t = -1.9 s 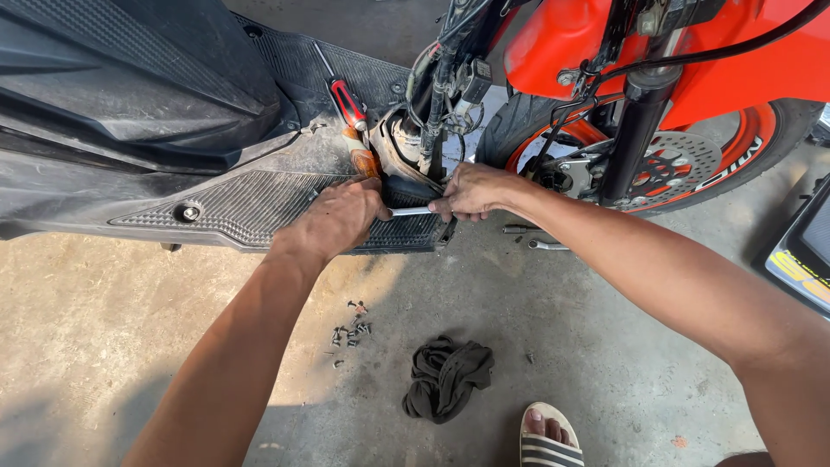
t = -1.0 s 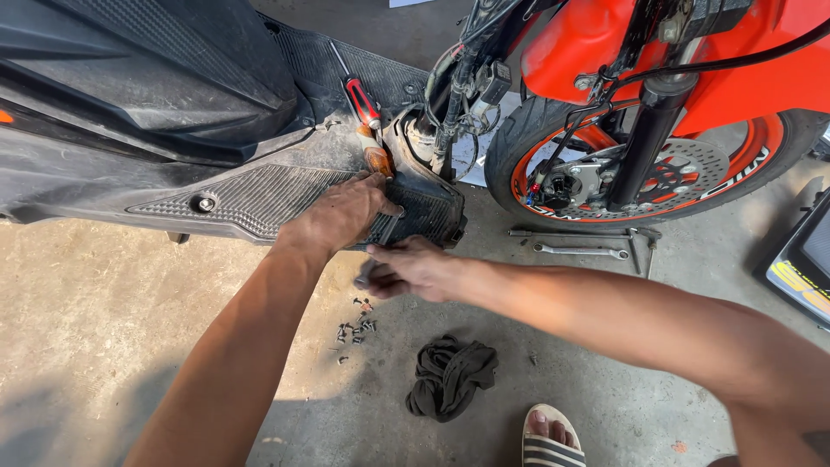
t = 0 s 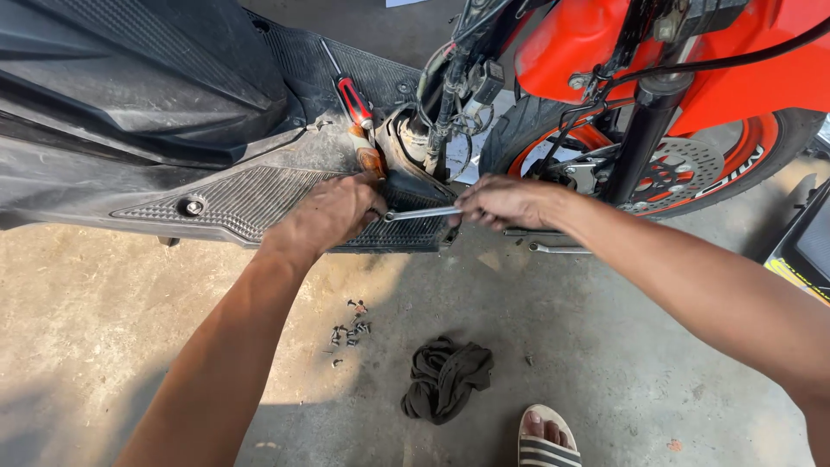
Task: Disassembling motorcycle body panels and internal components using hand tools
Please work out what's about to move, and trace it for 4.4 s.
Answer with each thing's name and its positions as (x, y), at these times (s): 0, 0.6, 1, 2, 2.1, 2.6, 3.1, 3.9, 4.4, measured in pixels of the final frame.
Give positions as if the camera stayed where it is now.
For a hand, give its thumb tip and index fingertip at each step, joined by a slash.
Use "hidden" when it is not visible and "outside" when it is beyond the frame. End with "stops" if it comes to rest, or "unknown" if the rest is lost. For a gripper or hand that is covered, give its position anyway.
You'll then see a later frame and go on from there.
silver ring wrench: (428, 213) (428, 207) (428, 208) (423, 209) (424, 207) (422, 244) (372, 253) (423, 233) (419, 209)
left hand: (370, 217)/(380, 210) (379, 221)/(381, 223) (382, 221)/(374, 218) (375, 238)/(378, 226) (374, 239)/(378, 225) (364, 237)/(376, 219) (361, 221)/(381, 217) (352, 207)/(365, 212) (371, 204)/(370, 225)
right hand: (458, 206)/(454, 220) (448, 202)/(453, 213) (446, 201)/(454, 213) (435, 207)/(441, 206) (434, 203)/(439, 204) (421, 247)/(425, 252) (372, 249)/(373, 259) (432, 237)/(426, 246) (428, 207)/(439, 207)

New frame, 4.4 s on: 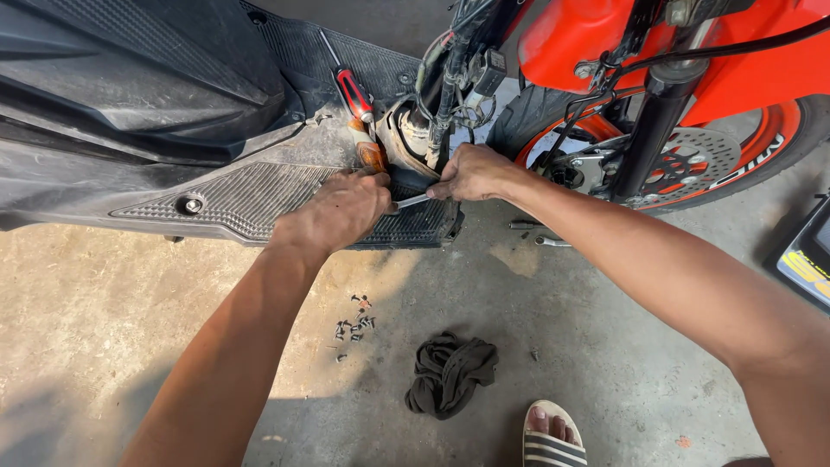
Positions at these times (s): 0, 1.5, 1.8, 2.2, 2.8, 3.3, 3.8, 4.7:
silver ring wrench: (420, 198) (357, 239) (356, 242) (358, 236) (424, 217) (431, 193) (431, 189) (387, 250)
left hand: (370, 194)/(370, 215) (388, 203)/(387, 207) (366, 210)/(379, 215) (367, 224)/(392, 208) (368, 199)/(393, 202) (375, 195)/(394, 193) (378, 205)/(383, 201) (373, 194)/(392, 201)
right hand: (429, 197)/(441, 196) (340, 280)/(327, 265) (322, 285)/(333, 289) (320, 275)/(312, 260) (449, 218)/(448, 211) (461, 177)/(458, 179) (457, 177)/(459, 173) (381, 274)/(380, 282)

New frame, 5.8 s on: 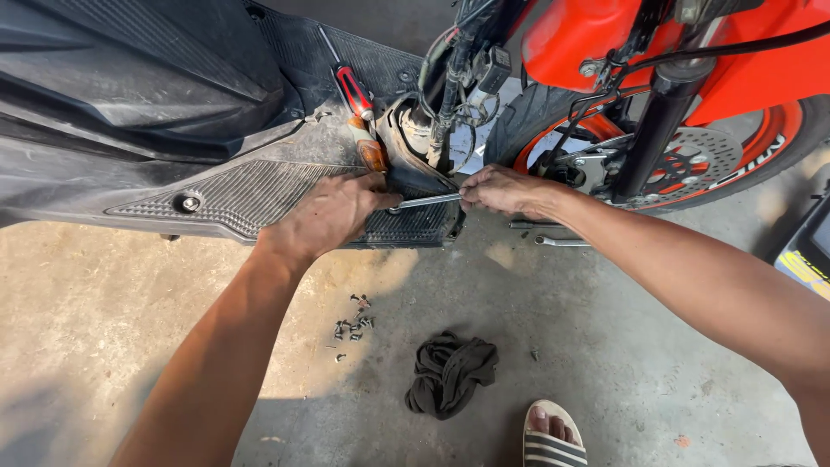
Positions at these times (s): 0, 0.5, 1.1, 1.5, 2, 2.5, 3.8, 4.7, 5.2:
silver ring wrench: (434, 200) (429, 198) (418, 244) (353, 249) (434, 208) (430, 190) (371, 253) (433, 204) (426, 217)
left hand: (361, 214)/(401, 193) (379, 205)/(378, 218) (375, 209)/(386, 212) (359, 197)/(368, 211) (354, 229)/(379, 213) (370, 225)/(382, 218) (367, 194)/(373, 210) (375, 227)/(384, 218) (376, 228)/(377, 216)
right hand: (465, 198)/(465, 209) (443, 188)/(458, 196) (428, 261)/(434, 286) (334, 270)/(330, 281) (461, 208)/(462, 234) (446, 176)/(463, 180) (351, 270)/(352, 297) (464, 197)/(481, 219) (450, 223)/(461, 239)

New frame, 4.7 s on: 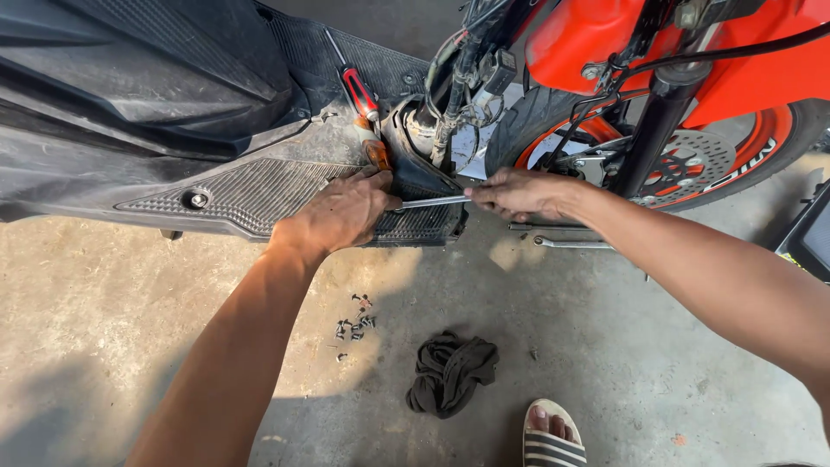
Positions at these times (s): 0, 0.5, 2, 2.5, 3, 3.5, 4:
silver ring wrench: (438, 201) (432, 214) (416, 225) (437, 197) (438, 192) (436, 207) (430, 233)
left hand: (383, 221)/(392, 213) (384, 222)/(384, 211) (360, 202)/(391, 191) (377, 207)/(397, 213) (382, 201)/(391, 214) (392, 202)/(398, 199) (365, 202)/(387, 202)
right hand: (469, 194)/(485, 216) (455, 220)/(466, 236) (427, 238)/(418, 250) (460, 188)/(469, 205) (453, 181)/(474, 175) (462, 203)/(476, 208) (453, 242)/(465, 272)

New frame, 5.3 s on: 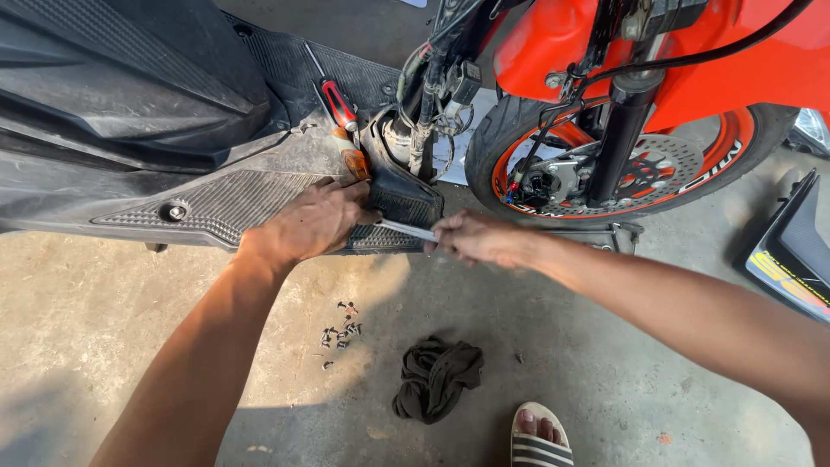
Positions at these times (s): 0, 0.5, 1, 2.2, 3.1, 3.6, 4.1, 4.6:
silver ring wrench: (415, 232) (407, 206) (403, 209) (409, 222) (415, 206) (408, 213) (403, 217) (401, 220)
left hand: (345, 224)/(376, 219) (356, 220)/(362, 224) (357, 224)/(366, 226) (376, 270)/(367, 237) (379, 268)/(377, 215) (385, 270)/(382, 223) stops
right hand: (436, 235)/(430, 248) (414, 202)/(434, 208) (411, 204)/(432, 196) (417, 226)/(445, 236) (425, 207)/(410, 206) (425, 210)/(409, 209) (430, 225)/(405, 218) (413, 228)/(401, 214)

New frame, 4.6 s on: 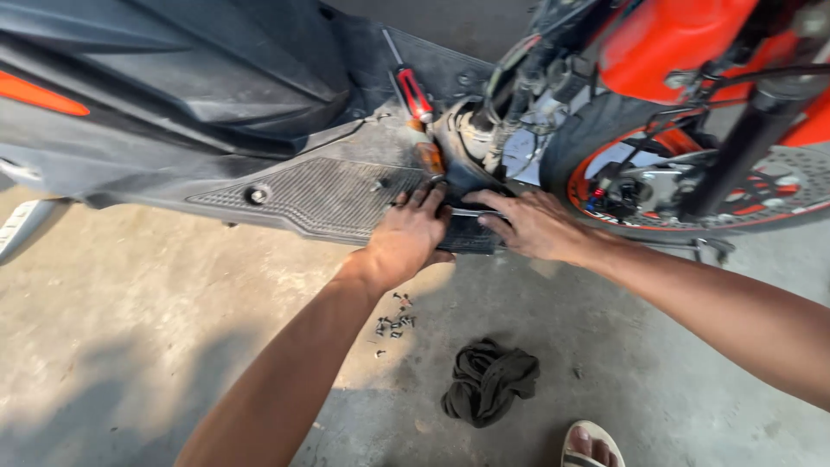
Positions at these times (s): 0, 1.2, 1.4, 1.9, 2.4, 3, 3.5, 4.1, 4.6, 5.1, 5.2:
silver ring wrench: (471, 213) (496, 208) (478, 212) (478, 210) (474, 207) (478, 210) (477, 207) (480, 204) (478, 188) (456, 173) (451, 164)
left hand: (444, 262)/(446, 214) (446, 267)/(446, 189) (445, 267)/(451, 198) (447, 266)/(450, 215) (445, 264)/(446, 217) (448, 264)/(448, 215) (448, 264)/(448, 214) (449, 263)/(452, 206) (399, 193)/(392, 179) (412, 209)/(402, 192) (396, 200)/(398, 195)
right hand: (484, 223)/(470, 207) (504, 215)/(508, 211) (487, 209)/(489, 211) (485, 209)/(486, 214) (487, 208)/(486, 205) (477, 212)/(489, 202) (474, 212)/(488, 203) (489, 209)/(484, 196) (497, 205)/(493, 191) (467, 189)/(461, 190) (455, 175)/(451, 184)

